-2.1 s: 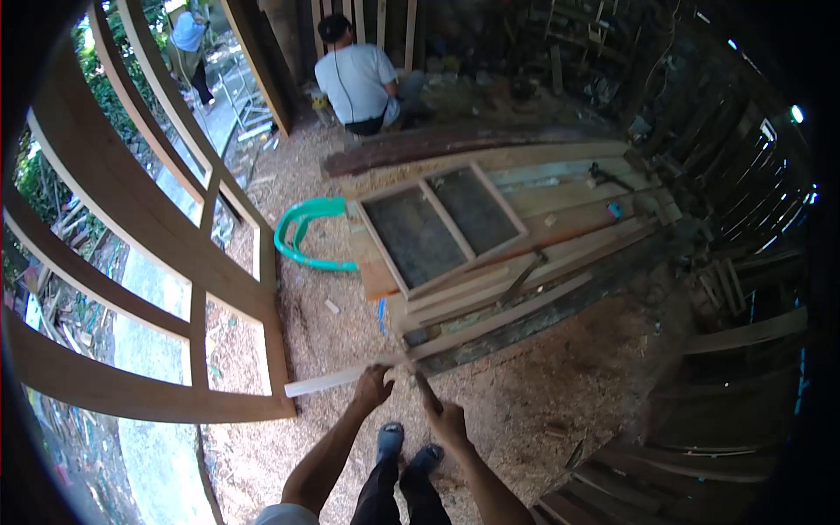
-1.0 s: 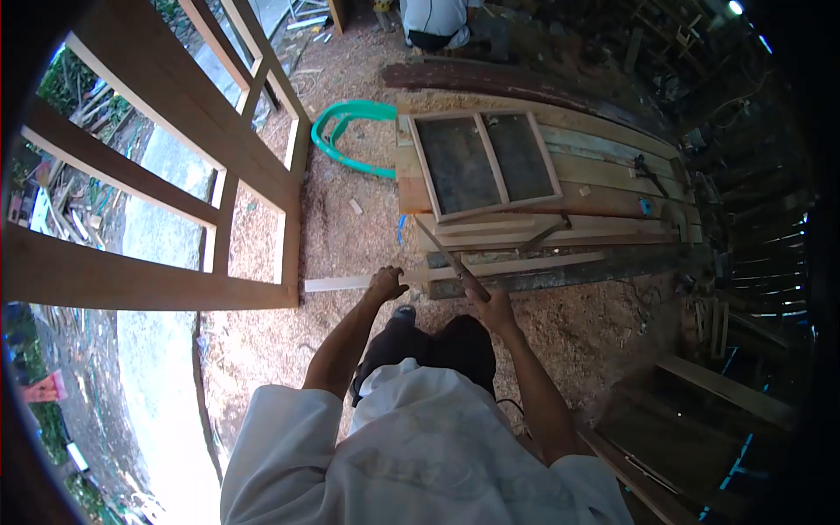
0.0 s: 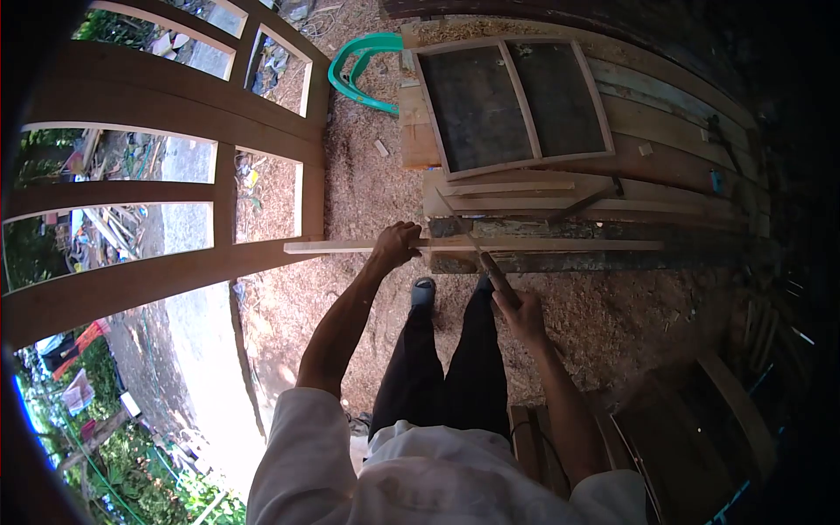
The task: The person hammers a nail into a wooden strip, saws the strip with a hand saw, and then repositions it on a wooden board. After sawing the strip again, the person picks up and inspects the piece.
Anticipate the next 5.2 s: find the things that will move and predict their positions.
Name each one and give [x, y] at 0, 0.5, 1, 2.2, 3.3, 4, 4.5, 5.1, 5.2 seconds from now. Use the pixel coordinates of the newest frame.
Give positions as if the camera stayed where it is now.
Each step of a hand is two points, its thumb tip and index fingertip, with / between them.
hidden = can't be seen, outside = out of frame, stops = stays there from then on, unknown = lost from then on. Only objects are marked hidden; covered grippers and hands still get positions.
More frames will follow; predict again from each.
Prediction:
hand saw with wooden handle: [480, 253] [445, 272] [426, 272] [427, 276] [427, 256] [432, 262] [438, 260] [452, 255] [457, 251]
long pale wooden strip: [466, 244] [450, 248] [433, 247] [433, 258] [427, 252] [426, 259] [417, 254] [429, 256] [431, 256]
right hand: [496, 294]/[505, 310] [445, 313]/[446, 329] [426, 313]/[423, 328] [425, 321]/[425, 330] [422, 299]/[423, 315] [435, 302]/[430, 318] [437, 304]/[433, 315] [449, 299]/[445, 314] [456, 294]/[452, 308]

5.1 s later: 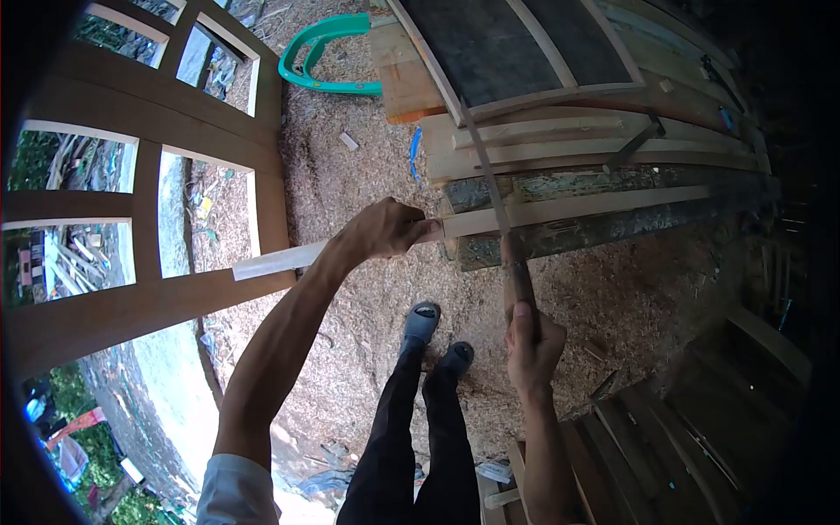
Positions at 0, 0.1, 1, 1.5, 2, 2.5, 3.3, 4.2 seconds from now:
hand saw with wooden handle: [504, 226] [512, 216] [552, 208] [551, 191] [551, 184] [481, 254] [473, 244] [471, 213]
long pale wooden strip: [480, 220] [482, 220] [513, 213] [531, 207] [509, 211] [498, 216] [491, 220] [475, 207]
left hand: [436, 223]/[415, 235] [435, 216]/[422, 217] [489, 163]/[473, 167] [492, 164]/[481, 168] [486, 160]/[475, 161] [425, 224]/[412, 216] [433, 243]/[407, 235] [390, 229]/[380, 233]
right hand: [517, 305]/[507, 333] [527, 293]/[518, 321] [567, 288]/[556, 325] [568, 261]/[551, 291] [580, 262]/[561, 294] [507, 349]/[505, 385] [491, 327]/[496, 366] [511, 310]/[501, 362]

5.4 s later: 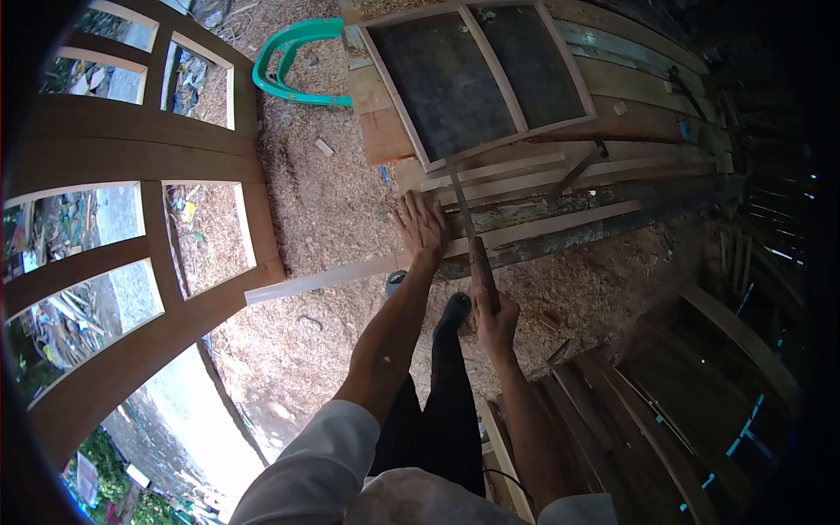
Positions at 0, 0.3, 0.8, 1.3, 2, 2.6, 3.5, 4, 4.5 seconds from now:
hand saw with wooden handle: [472, 236] [477, 231] [481, 218] [487, 215] [488, 221] [493, 233] [477, 278] [479, 261] [482, 248]
long pale wooden strip: [454, 248] [459, 245] [465, 242] [468, 242] [471, 241] [457, 246] [452, 250] [458, 249] [470, 242]
left hand: [435, 203]/[418, 192] [443, 205]/[434, 203] [439, 205]/[430, 196] [442, 208]/[435, 201] [450, 216]/[440, 212] [413, 221]/[405, 222] [403, 272]/[377, 267] [440, 209]/[430, 203] [440, 205]/[434, 212]
right hand: [479, 288]/[475, 310] [483, 285]/[476, 305] [492, 266]/[486, 286] [502, 261]/[499, 285] [501, 267]/[500, 288] [501, 281]/[499, 303] [485, 330]/[480, 339] [486, 315]/[479, 328] [493, 298]/[490, 316]

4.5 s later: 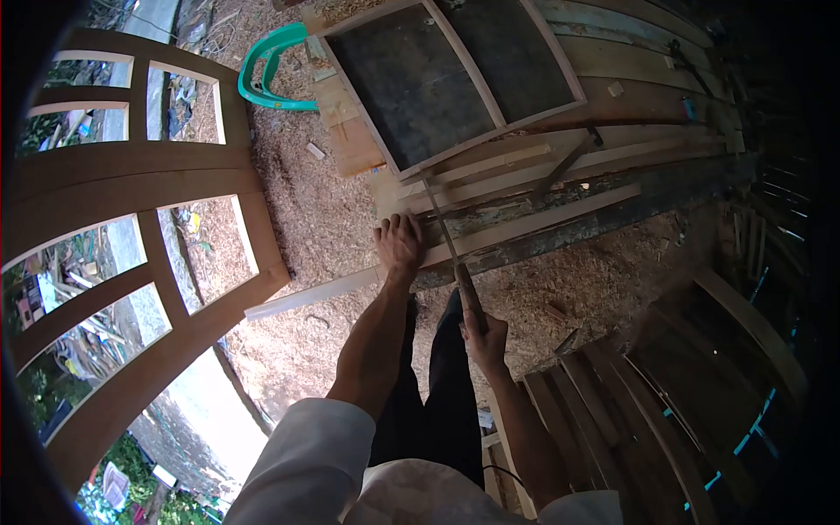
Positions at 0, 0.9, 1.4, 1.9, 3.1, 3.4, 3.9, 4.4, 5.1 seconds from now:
hand saw with wooden handle: [455, 259] [455, 260] [389, 287] [398, 293] [389, 324] [375, 310] [380, 313] [397, 337] [376, 298]
long pale wooden strip: [446, 251] [432, 257] [410, 269] [399, 280] [392, 277] stops
left hand: [413, 215]/[408, 222] [410, 219]/[406, 223] [354, 265]/[349, 272] [352, 271]/[347, 276] [359, 265]/[354, 270] [358, 270]/[355, 278] stops
right hand: [467, 310]/[466, 328] [464, 309]/[472, 329] [401, 339]/[403, 344] [407, 336]/[408, 345] [405, 366]/[409, 379] [389, 347]/[393, 358] [394, 355]/[401, 365] [407, 383]/[409, 386] [391, 333]/[399, 342]

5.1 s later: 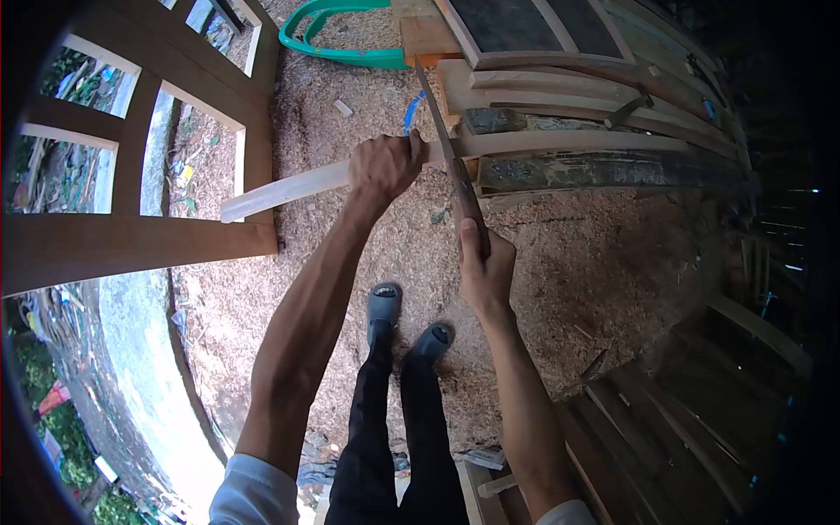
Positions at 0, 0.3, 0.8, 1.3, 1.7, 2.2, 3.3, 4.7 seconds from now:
hand saw with wooden handle: [450, 157] [474, 261] [459, 206] [441, 131] [460, 210] [468, 210] [460, 169] [704, 91]
long pale wooden strip: [475, 144] [475, 142] [479, 146] [478, 149] [479, 145] [639, 158] stops
short pale wooden strip: hidden hidden hidden hidden hidden [332, 183] [319, 257] [593, 135]
left hand: [418, 135]/[401, 165] [418, 135]/[406, 155] [418, 138]/[404, 162] [417, 134]/[401, 162] [419, 148]/[407, 161] [417, 139]/[406, 158] [383, 229]/[379, 204] [423, 125]/[409, 126]
right hand: [466, 223]/[466, 257] [489, 342]/[479, 361] [469, 278]/[467, 299] [460, 171]/[465, 221] [461, 290]/[463, 313] [483, 289]/[483, 323] [464, 264]/[466, 282] [705, 146]/[706, 155]

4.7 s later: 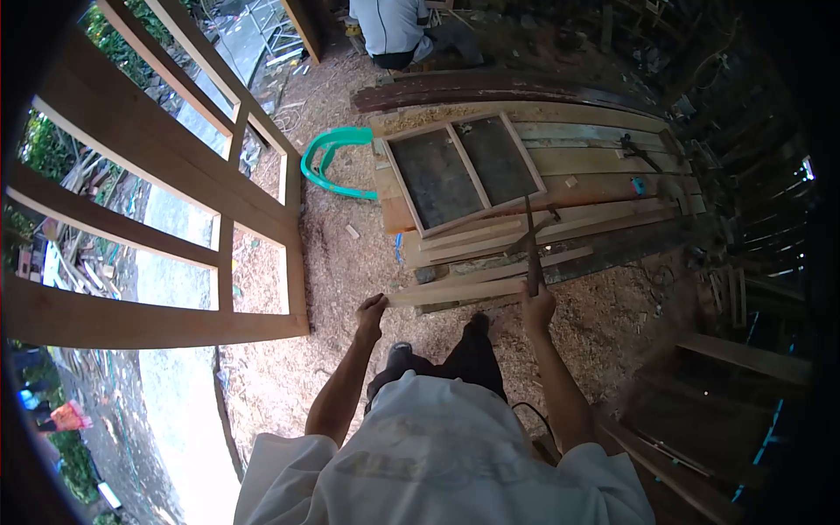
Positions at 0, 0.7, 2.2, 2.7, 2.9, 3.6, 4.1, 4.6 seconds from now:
hand saw with wooden handle: [533, 247] [527, 247] [559, 243] [612, 254] [616, 240] [623, 224] stops
left hand: [385, 297]/[382, 292] [405, 296]/[399, 293] [543, 277]/[540, 285] [594, 284]/[588, 281] [610, 268]/[602, 263] [613, 249]/[610, 247] [473, 280]/[467, 277] [397, 300]/[390, 301]
right hand: [522, 284]/[530, 285] [512, 276]/[519, 276] [581, 264]/[572, 274] [612, 287]/[610, 285] [616, 274]/[617, 267] [631, 246]/[633, 239] [549, 259]/[546, 256] [515, 273]/[517, 275]

